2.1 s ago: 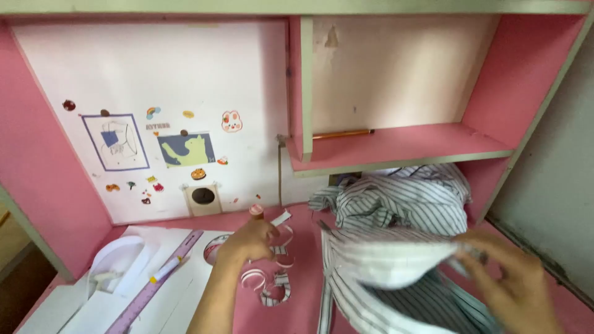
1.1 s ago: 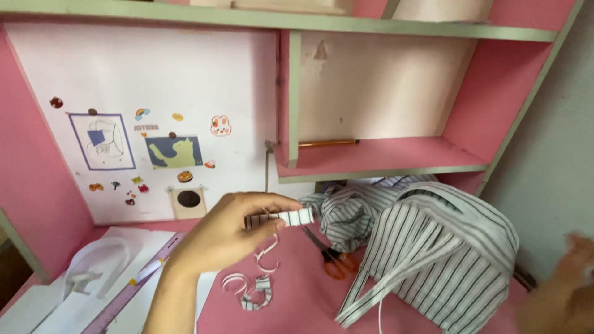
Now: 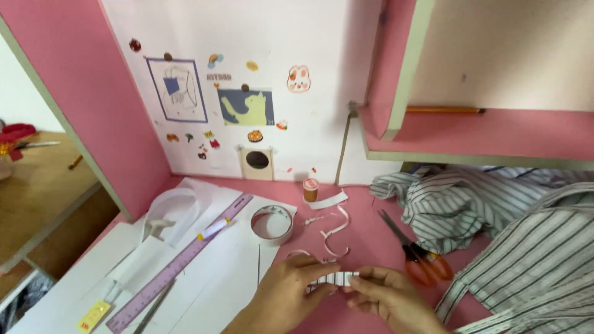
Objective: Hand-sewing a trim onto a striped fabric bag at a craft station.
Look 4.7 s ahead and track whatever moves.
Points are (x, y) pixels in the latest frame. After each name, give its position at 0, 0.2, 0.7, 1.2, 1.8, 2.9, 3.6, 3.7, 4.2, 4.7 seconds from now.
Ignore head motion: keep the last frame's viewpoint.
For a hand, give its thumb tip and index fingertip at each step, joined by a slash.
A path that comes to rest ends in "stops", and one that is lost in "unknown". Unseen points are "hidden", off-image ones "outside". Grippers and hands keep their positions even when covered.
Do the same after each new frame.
short striped fabric strip: (332, 279) (339, 272) (353, 260) (353, 273) (346, 269) (335, 291) (287, 288) (258, 296) (223, 284) (255, 283)
left hand: (334, 284)/(340, 265) (336, 284)/(339, 264) (320, 260)/(321, 249) (323, 270)/(334, 252) (319, 263)/(322, 256) (314, 294)/(289, 278) (270, 259)/(270, 257) (252, 260)/(256, 266) (224, 225)/(223, 217) (234, 230)/(233, 229)
right hand: (354, 282)/(354, 278) (357, 277)/(353, 275) (365, 273)/(362, 261) (359, 279)/(353, 267) (361, 276)/(354, 262) (356, 285)/(351, 277) (358, 283)/(357, 280) (357, 281)/(355, 281) (369, 268)/(358, 265) (363, 273)/(350, 273)

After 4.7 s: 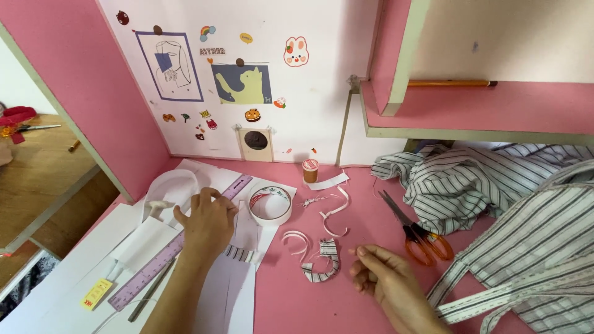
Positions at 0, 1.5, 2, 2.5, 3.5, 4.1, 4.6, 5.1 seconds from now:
needle with white thread: hidden hidden (333, 272) (316, 237) (342, 255) (307, 193) (347, 245) (343, 231)
left hand: (231, 210)/(231, 209) (227, 196)/(224, 197) (330, 272)/(327, 282) (271, 218)/(271, 215) (270, 249)/(288, 256) (243, 193)/(258, 196) (320, 255)/(325, 252) (379, 184)/(370, 189)
right hand: (361, 252)/(348, 252) (352, 259)/(347, 265) (345, 278)/(337, 274) (365, 260)/(359, 249) (379, 196)/(377, 189) (364, 184)/(358, 185) (372, 239)/(370, 247) (381, 230)/(376, 235)

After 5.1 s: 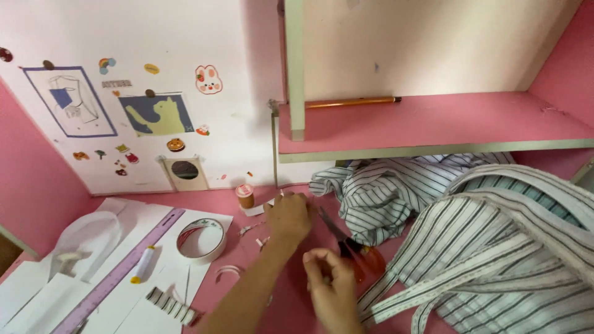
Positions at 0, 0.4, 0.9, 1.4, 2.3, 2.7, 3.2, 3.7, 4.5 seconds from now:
needle with white thread: (262, 266) (257, 254) (252, 241) (257, 263) (295, 264) (279, 266) (278, 278) (279, 279) (283, 277)
left hand: (309, 205)/(302, 210) (290, 216)/(291, 214) (243, 235)/(249, 242) (251, 243)/(257, 249) (264, 268)/(270, 264) (260, 276)/(271, 253) (266, 283)/(278, 252) (266, 285)/(279, 259) (264, 284)/(279, 267)
right hand: (306, 256)/(302, 261) (307, 255)/(305, 262) (312, 255)/(308, 261) (287, 275)/(282, 250) (326, 249)/(324, 242) (310, 263)/(310, 251) (287, 283)/(301, 260) (290, 282)/(302, 268) (299, 279)/(299, 276)

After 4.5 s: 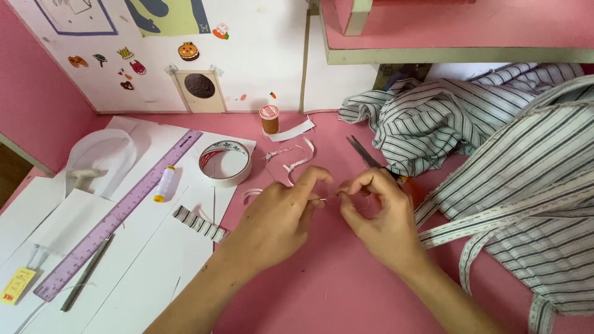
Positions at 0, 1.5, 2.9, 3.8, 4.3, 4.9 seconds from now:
curly white paper scraps: (297, 161) (297, 161) (284, 167) (277, 160) (262, 151) outside
needle with white thread: (329, 198) (303, 186) (210, 136) (222, 146) (200, 137) hidden
left hand: (306, 204)/(326, 187) (282, 191)/(300, 174) (198, 141)/(204, 127) (201, 145)/(214, 139) (185, 140)/(198, 135) (202, 145)/(213, 141)
right hand: (346, 200)/(350, 196) (304, 190)/(301, 196) (304, 152)/(302, 163) (290, 171)/(281, 177) (275, 156)/(274, 165) outside

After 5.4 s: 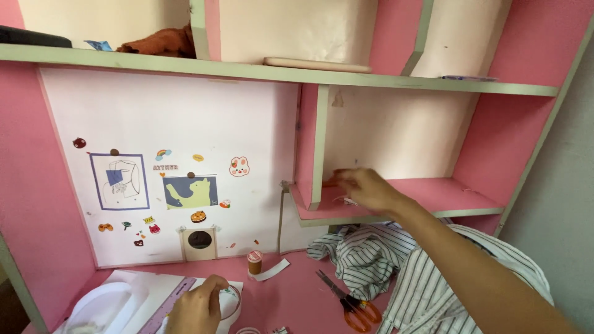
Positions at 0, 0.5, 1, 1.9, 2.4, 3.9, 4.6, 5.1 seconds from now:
curly white paper scraps: (346, 199) (442, 194) (449, 197) stops
needle with white thread: hidden hidden hidden (271, 298) hidden outside (310, 322) (309, 318)
left hand: (211, 294)/(222, 289) (206, 302)/(219, 301) (233, 288)/(241, 279) (266, 292)/(269, 290) outside outside (295, 329)/(293, 302) (306, 320)/(307, 311)
right hand: (341, 183)/(328, 182) (457, 191)/(427, 187) (383, 227)/(373, 217) (306, 325)/(300, 317) (309, 324)/(302, 318) (325, 305)/(314, 304) (337, 295)/(337, 303) (317, 320)/(309, 328)

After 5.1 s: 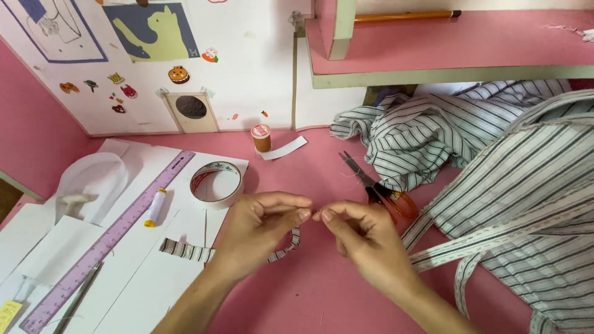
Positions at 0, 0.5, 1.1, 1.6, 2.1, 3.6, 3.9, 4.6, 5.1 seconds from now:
left hand: (309, 213)/(312, 202) (318, 219)/(324, 212) (319, 217)/(325, 213) (317, 218)/(325, 212) (318, 218)/(324, 211) (308, 214)/(318, 216) (309, 214)/(320, 215) (316, 218)/(322, 212) (314, 218)/(324, 212)

